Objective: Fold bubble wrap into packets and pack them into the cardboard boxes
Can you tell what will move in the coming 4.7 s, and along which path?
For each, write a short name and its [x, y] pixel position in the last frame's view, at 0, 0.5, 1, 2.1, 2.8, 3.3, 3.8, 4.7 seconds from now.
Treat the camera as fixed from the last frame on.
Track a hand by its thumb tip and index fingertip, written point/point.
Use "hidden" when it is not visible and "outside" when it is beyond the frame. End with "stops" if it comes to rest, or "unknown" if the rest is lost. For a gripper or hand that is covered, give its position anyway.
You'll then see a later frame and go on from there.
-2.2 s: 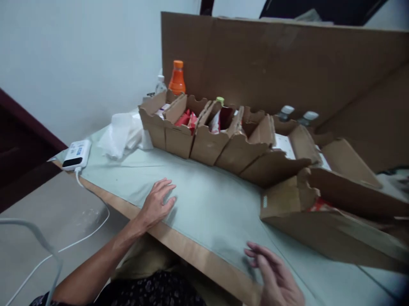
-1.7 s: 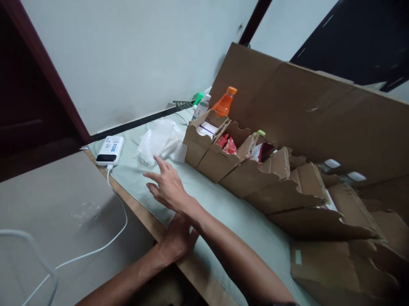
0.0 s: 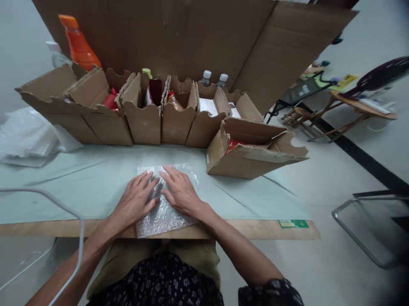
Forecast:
square bubble wrap sheet: [165, 201] [167, 199] [167, 194] [164, 191] [175, 190] [172, 190] stops
left hand: [154, 194]/[157, 180] [153, 202]/[158, 184] [143, 208]/[147, 207] [148, 192]/[142, 180] [148, 213]/[136, 183] [162, 203]/[159, 183] [158, 200]/[158, 183] [163, 191]/[163, 178]
right hand: [164, 189]/[160, 173] [201, 229]/[194, 208] [194, 224]/[193, 190] [191, 178]/[187, 176] [174, 213]/[166, 205] [183, 209]/[185, 196] [186, 206]/[188, 196] [178, 196]/[183, 183]

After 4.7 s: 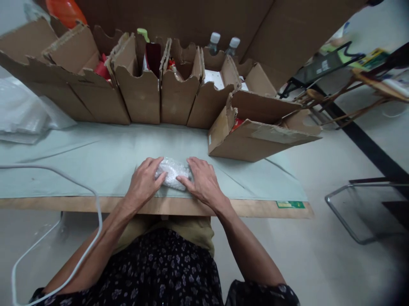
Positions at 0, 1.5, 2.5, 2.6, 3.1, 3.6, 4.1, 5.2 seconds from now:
cardboard box with red snack packets: [259, 130] [275, 130] [289, 122] [290, 122] [284, 124] [279, 133] [172, 120] [171, 140]
square bubble wrap sheet: [173, 173] [327, 117] [234, 135] [234, 136] [158, 158] stops
left hand: [163, 171]/[163, 158] [239, 147]/[252, 146] [240, 144]/[253, 142] [241, 144]/[253, 142] [239, 146]/[251, 113] [238, 155]/[233, 126] [145, 152]/[130, 137] [143, 173]/[135, 163]
right hand: [178, 176]/[184, 163] [358, 117]/[344, 108] [253, 132]/[239, 125] [254, 131]/[246, 130] [274, 120]/[270, 112] [277, 152]/[277, 148] [207, 155]/[207, 143] [200, 168]/[209, 152]

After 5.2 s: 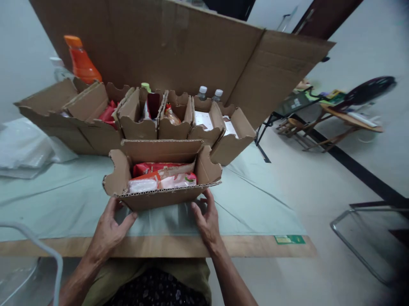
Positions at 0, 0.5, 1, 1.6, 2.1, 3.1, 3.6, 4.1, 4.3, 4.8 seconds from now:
cardboard box with red snack packets: [163, 180] [179, 191] [271, 182] [265, 159] [255, 133] stops
cardboard box with white carton: [233, 134] [233, 134] [233, 134] [233, 134] [233, 134] [271, 228] [216, 170] [196, 154] stops
left hand: [135, 208]/[128, 197] [162, 227]/[152, 205] [256, 256]/[265, 225] [195, 207]/[202, 200] [193, 206]/[200, 201] [203, 210]/[198, 185] [187, 188]/[177, 167] [137, 193]/[139, 180] [123, 202]/[128, 190] [129, 206]/[132, 191]
right hand: [192, 202]/[201, 185] [217, 209]/[222, 191] [321, 198]/[287, 177] [265, 179]/[265, 171] [264, 166]/[264, 164] [342, 296]/[360, 272] [233, 188]/[235, 179] [205, 198]/[204, 196] [144, 191]/[140, 192] [17, 146]/[26, 153]

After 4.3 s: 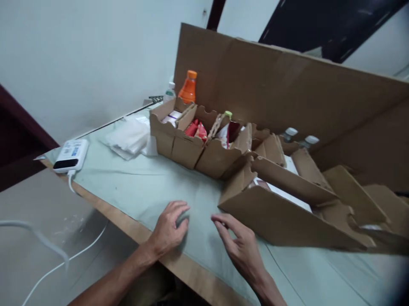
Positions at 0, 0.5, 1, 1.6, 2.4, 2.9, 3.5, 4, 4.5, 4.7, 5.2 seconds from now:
long bubble wrap strip: [128, 136] [128, 136] [140, 132] [230, 249] [267, 292] [192, 257] [184, 252] [193, 219] [195, 225] stops
left hand: [185, 218]/[192, 208] [186, 223]/[193, 210] [179, 212]/[177, 192] [196, 247]/[196, 219] outside/[216, 269] unknown
right hand: [217, 221]/[210, 219] [133, 138]/[133, 143] [154, 133]/[148, 120] [258, 288]/[255, 265] outside [231, 239]/[226, 221] [198, 287]/[189, 270] [207, 242]/[214, 220] [209, 252]/[201, 246] [203, 260]/[198, 248] [205, 252]/[203, 237]

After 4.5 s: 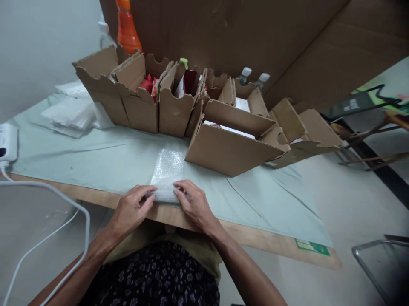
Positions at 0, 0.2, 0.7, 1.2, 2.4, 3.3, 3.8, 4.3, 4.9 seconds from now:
cardboard box with white carton: [231, 140] [231, 140] [231, 140] [231, 140] [231, 140] [231, 140] [231, 140] [227, 144] [221, 153]
long bubble wrap strip: [167, 178] [168, 177] [167, 179] [166, 181] [279, 150] [267, 140] hidden hidden [263, 164]
left hand: [154, 194]/[158, 190] [155, 186]/[158, 182] [154, 183]/[157, 176] [155, 182]/[156, 175] [175, 193]/[177, 181] [174, 194]/[178, 189] [180, 194]/[181, 187] unknown
right hand: [176, 192]/[170, 190] [172, 200]/[167, 193] [174, 194]/[171, 184] [172, 191]/[170, 178] [286, 153]/[284, 144] [269, 138]/[263, 135] [273, 141]/[264, 138] [252, 166]/[256, 154] [237, 181]/[240, 170]

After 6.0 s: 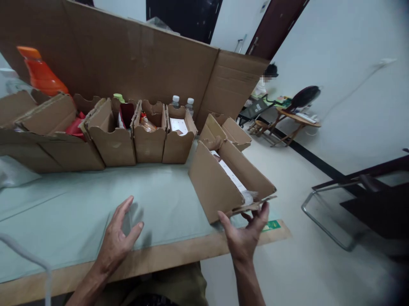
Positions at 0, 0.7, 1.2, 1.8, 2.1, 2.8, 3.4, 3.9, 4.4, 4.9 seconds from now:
cardboard box with white carton: [227, 180] [212, 149] [204, 133] stops
cardboard box with white carton: [179, 135] [179, 135] [179, 135] [179, 135] [179, 135] [211, 215] [154, 163] [161, 158] stops
left hand: [139, 219]/[132, 199] [138, 226]/[140, 210] [139, 225]/[141, 211] [140, 224]/[141, 210] [140, 224]/[142, 210] [164, 219]/[157, 193] [125, 191]/[111, 169] [102, 216]/[106, 199] [72, 225]/[78, 211] [75, 226]/[79, 211]

